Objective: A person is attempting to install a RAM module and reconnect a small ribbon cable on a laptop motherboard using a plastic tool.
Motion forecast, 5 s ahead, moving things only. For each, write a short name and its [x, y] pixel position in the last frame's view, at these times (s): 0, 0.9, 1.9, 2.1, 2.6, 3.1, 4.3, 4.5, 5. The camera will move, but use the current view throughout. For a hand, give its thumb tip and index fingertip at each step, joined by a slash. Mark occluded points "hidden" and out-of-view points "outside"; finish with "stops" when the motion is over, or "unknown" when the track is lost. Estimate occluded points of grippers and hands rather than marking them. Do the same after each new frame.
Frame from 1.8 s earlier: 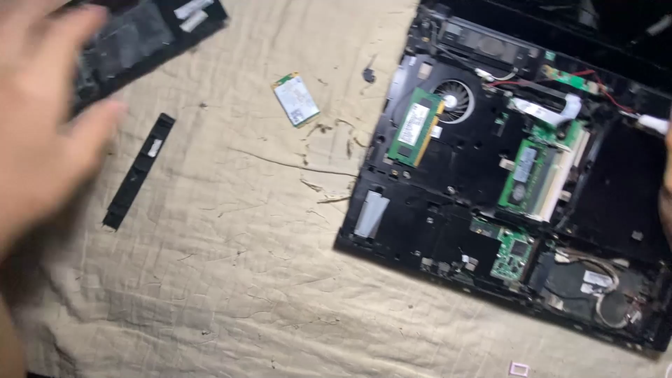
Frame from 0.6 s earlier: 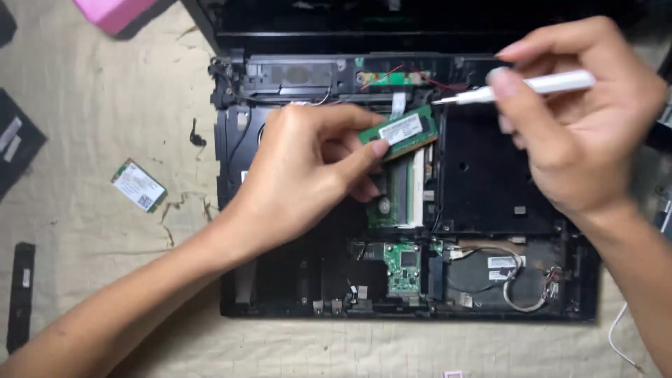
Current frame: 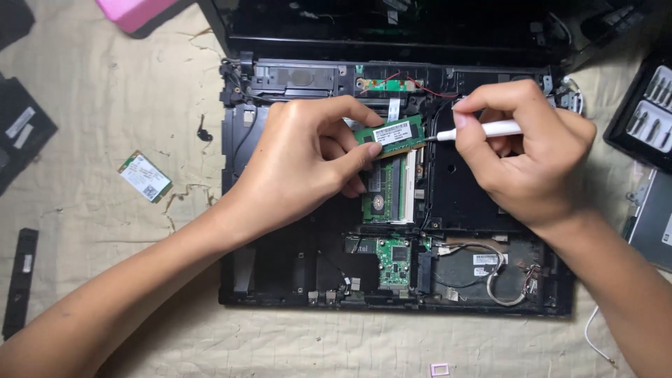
green RAM module with white label: [392, 136] [388, 140] [395, 143] [397, 143] [398, 146] [399, 146] [387, 141] [389, 148] [394, 159]
white precision screwdriver: [483, 130] [449, 150] [441, 145] [438, 149] [443, 154] [440, 158] [445, 139] [440, 148] [445, 145]
left hand: [381, 150]/[378, 138] [362, 139]/[371, 132] [362, 133]/[379, 126] [362, 130]/[379, 129] [364, 134]/[382, 131] [368, 132]/[383, 129] [379, 132]/[362, 137] [385, 142]/[370, 141] [387, 158]/[385, 145]
right hand: [462, 108]/[466, 109] [443, 132]/[442, 127] [437, 149]/[447, 136] [437, 145]/[439, 135] [452, 144]/[433, 135] [441, 144]/[426, 134] [450, 149]/[449, 131] [445, 158]/[444, 140] [450, 154]/[452, 133]

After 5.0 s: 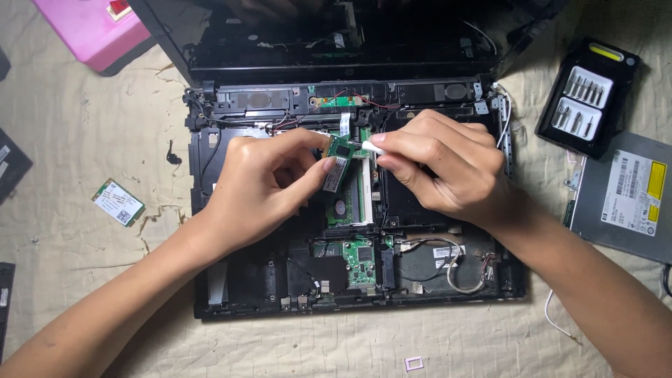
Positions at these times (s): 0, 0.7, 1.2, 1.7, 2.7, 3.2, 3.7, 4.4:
green RAM module with white label: [336, 165] [344, 171] [341, 170] [347, 160] [347, 166] [345, 162] [337, 154] [317, 142]
white precision screwdriver: [374, 148] [384, 155] [381, 150] [382, 145] [387, 151] [379, 145] [379, 133] [383, 144]
left hand: [333, 165]/[331, 154] [337, 177]/[349, 142] [333, 170]/[345, 135] [335, 182]/[347, 126] [335, 183]/[352, 133] [337, 179]/[351, 126] [328, 191]/[347, 128] [319, 154]/[326, 138]
right hand: [379, 156]/[378, 138] [387, 171]/[380, 139] [394, 168]/[388, 144] [393, 169]/[391, 145] [394, 164]/[398, 155] [390, 167]/[384, 145] [395, 155]/[388, 132] [375, 152]/[369, 127]

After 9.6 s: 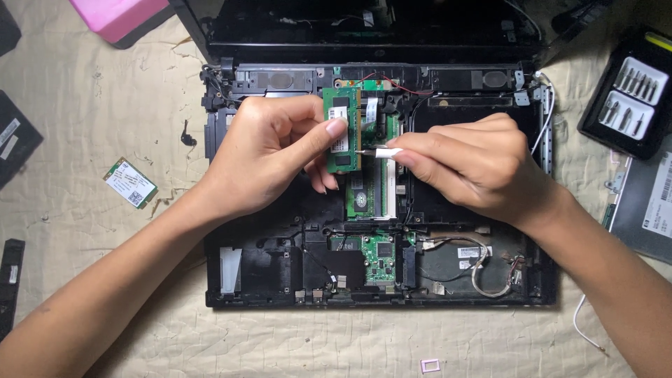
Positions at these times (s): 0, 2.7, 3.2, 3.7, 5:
green RAM module with white label: [342, 129] [340, 130] [336, 136] [334, 132] [347, 152]
white precision screwdriver: [387, 153] hidden hidden [492, 121] [430, 121]
left hand: [344, 126]/[318, 157] [341, 127]/[325, 152] [340, 139]/[340, 145] [346, 143]/[335, 114] [353, 137]/[350, 135]
right hand: [402, 157]/[394, 147] [651, 253]/[635, 267] unknown

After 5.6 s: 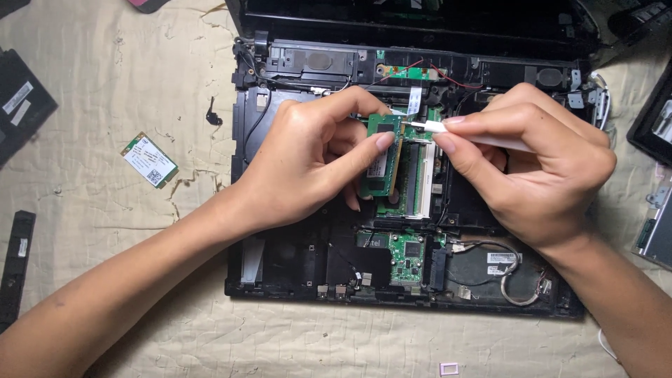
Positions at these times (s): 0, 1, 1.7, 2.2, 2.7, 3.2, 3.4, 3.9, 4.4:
green RAM module with white label: [382, 155] [379, 155] [380, 159] [376, 154] [378, 157] [378, 154] [384, 140] [405, 159] [385, 124]
white precision screwdriver: [469, 135] [459, 136] [476, 136] [436, 128] [437, 133] [495, 129] [486, 117] [489, 130] [428, 159]
left hand: [389, 141]/[385, 138] [387, 138]/[388, 135] [388, 146]/[385, 141] [385, 136]/[387, 134] [386, 139]/[388, 136] [387, 136]/[392, 129] [396, 156]/[404, 107] [400, 170]/[407, 147] [384, 116]/[381, 116]
right hand: [439, 125]/[457, 122] [439, 126]/[445, 123] [443, 122]/[451, 121] [433, 133]/[446, 130] [433, 132]/[442, 125] [452, 115]/[467, 112] [451, 110]/[474, 104] [462, 127]/[461, 112] [433, 155]/[442, 150]

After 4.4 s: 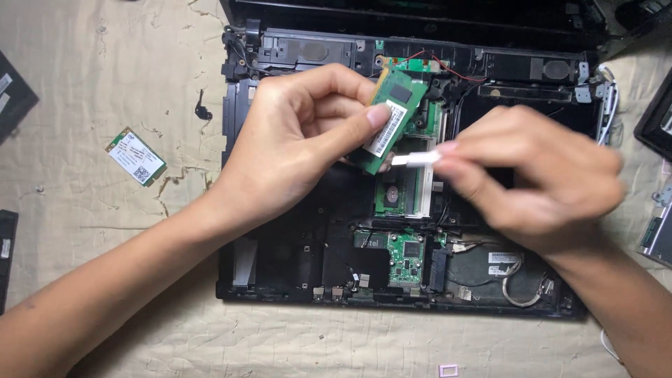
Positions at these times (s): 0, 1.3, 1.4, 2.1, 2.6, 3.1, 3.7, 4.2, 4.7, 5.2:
green RAM module with white label: [386, 121] [386, 104] stops
white precision screwdriver: [430, 159] [407, 154] [418, 156] [419, 149] [409, 149] [406, 145] [425, 147] [402, 144] [435, 147] [429, 143]
left hand: [385, 113]/[381, 113] [374, 104]/[383, 103] [373, 102]/[381, 101] [372, 99]/[381, 96] [371, 98]/[380, 97] [370, 99]/[380, 98] [370, 99]/[374, 103] [370, 100]/[374, 103] [371, 100]/[379, 99] [373, 101]/[381, 102]
right hand: [436, 154]/[446, 149] [413, 160]/[411, 143] [417, 159]/[415, 141] [414, 151]/[413, 134] [412, 150]/[411, 134] [415, 149]/[414, 135] [416, 139]/[415, 132] [409, 148]/[410, 142] [425, 136]/[429, 132] [414, 139]/[419, 130]

